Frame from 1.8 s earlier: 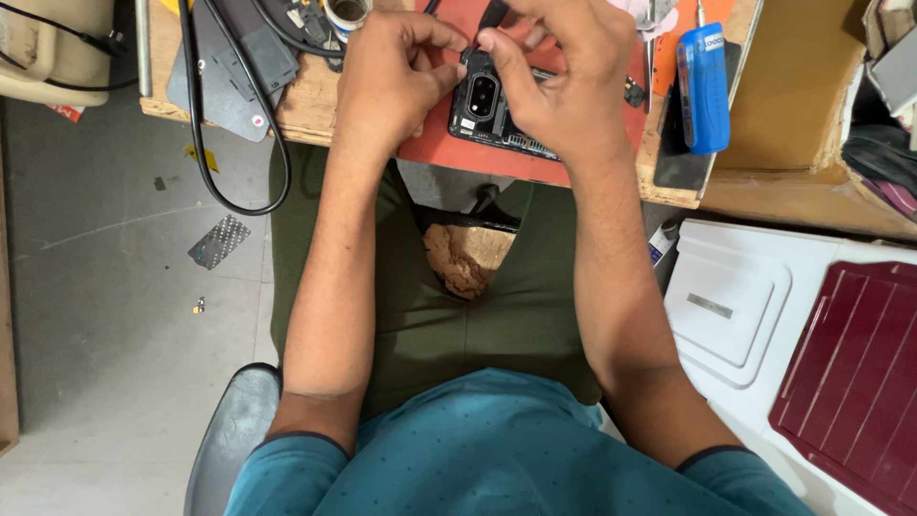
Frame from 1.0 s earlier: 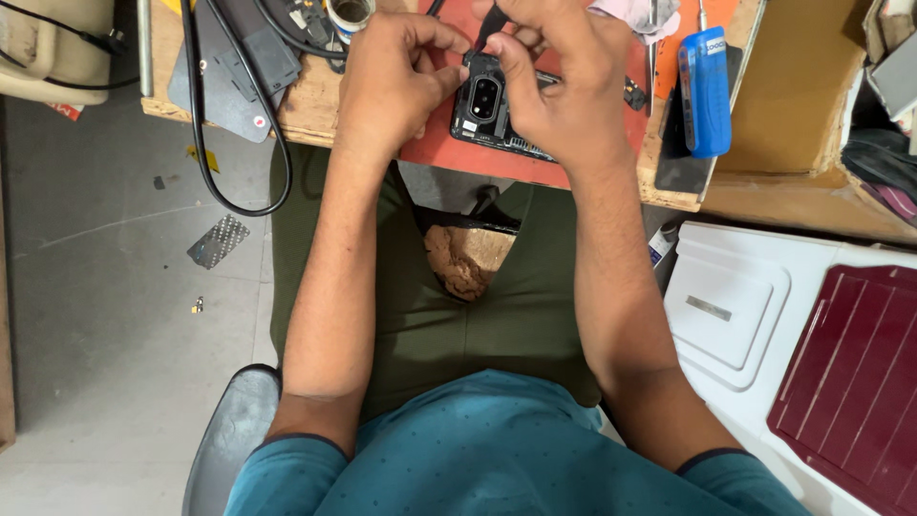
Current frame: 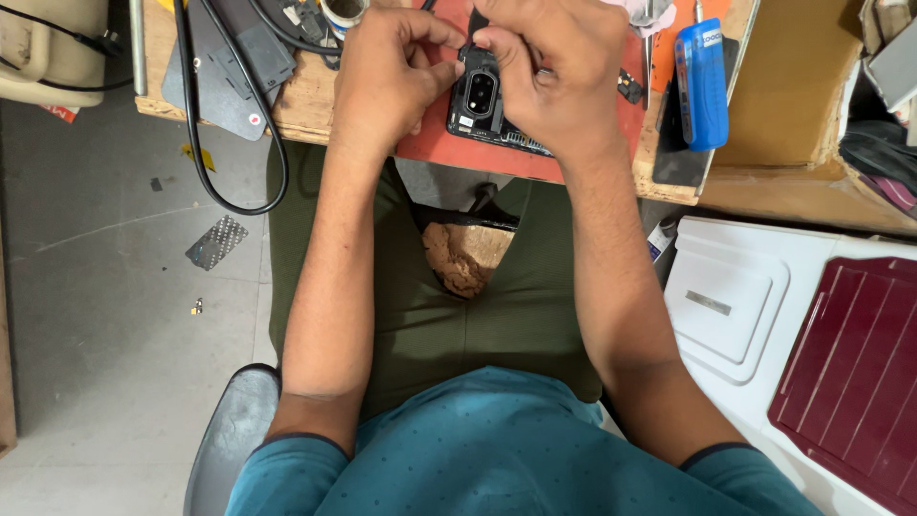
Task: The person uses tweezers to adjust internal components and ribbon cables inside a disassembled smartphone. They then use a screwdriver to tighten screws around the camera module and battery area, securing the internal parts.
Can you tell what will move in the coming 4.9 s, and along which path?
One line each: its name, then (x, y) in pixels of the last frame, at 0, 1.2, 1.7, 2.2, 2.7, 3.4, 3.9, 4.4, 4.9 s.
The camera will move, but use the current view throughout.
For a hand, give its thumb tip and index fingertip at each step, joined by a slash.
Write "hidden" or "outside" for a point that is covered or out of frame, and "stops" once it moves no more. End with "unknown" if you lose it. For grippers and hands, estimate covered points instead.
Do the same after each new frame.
black-handled precision screwdriver: (477, 20) (561, 25) (537, 28) (536, 40) (553, 37) (488, 67) (470, 52) (502, 17) (492, 15)
left hand: (462, 65)/(456, 47) (460, 67)/(456, 52) (467, 53)/(464, 44) (480, 55)/(477, 44) (487, 53)/(481, 44) (445, 72)/(435, 68) (444, 66)/(425, 73) (451, 65)/(447, 65) (446, 66)/(444, 64)
right hand: (478, 21)/(490, 15) (540, 29)/(546, 25) (511, 24)/(520, 24) (495, 43)/(497, 52) (502, 49)/(504, 50) (475, 72)/(477, 63) (473, 64)/(483, 59) (477, 65)/(480, 54) (474, 71)/(471, 55)

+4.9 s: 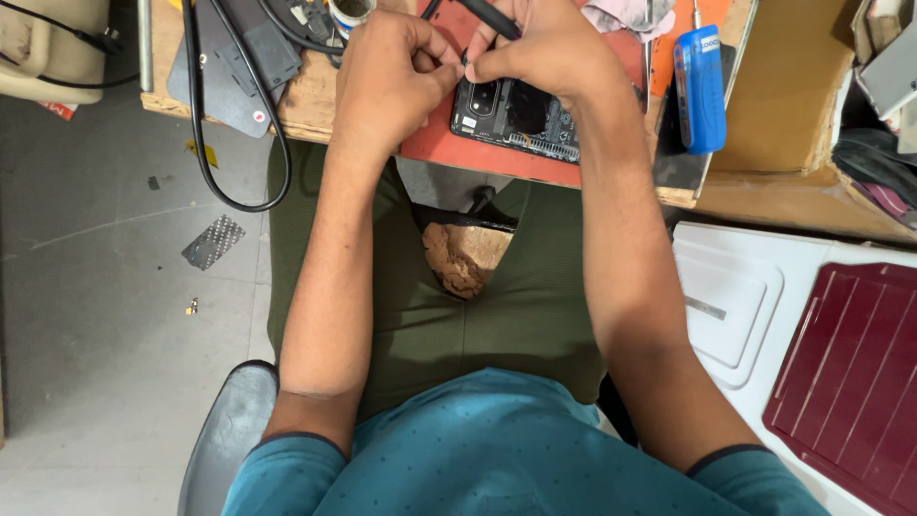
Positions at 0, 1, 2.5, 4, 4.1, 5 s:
black-handled precision screwdriver: (496, 19) (506, 15) (603, 6) (540, 20) (503, 38) (500, 29)
right hand: (477, 73)/(474, 58) (475, 66)/(478, 46) (570, 16)/outside (499, 46)/outside (485, 55)/outside (474, 54)/(494, 16)

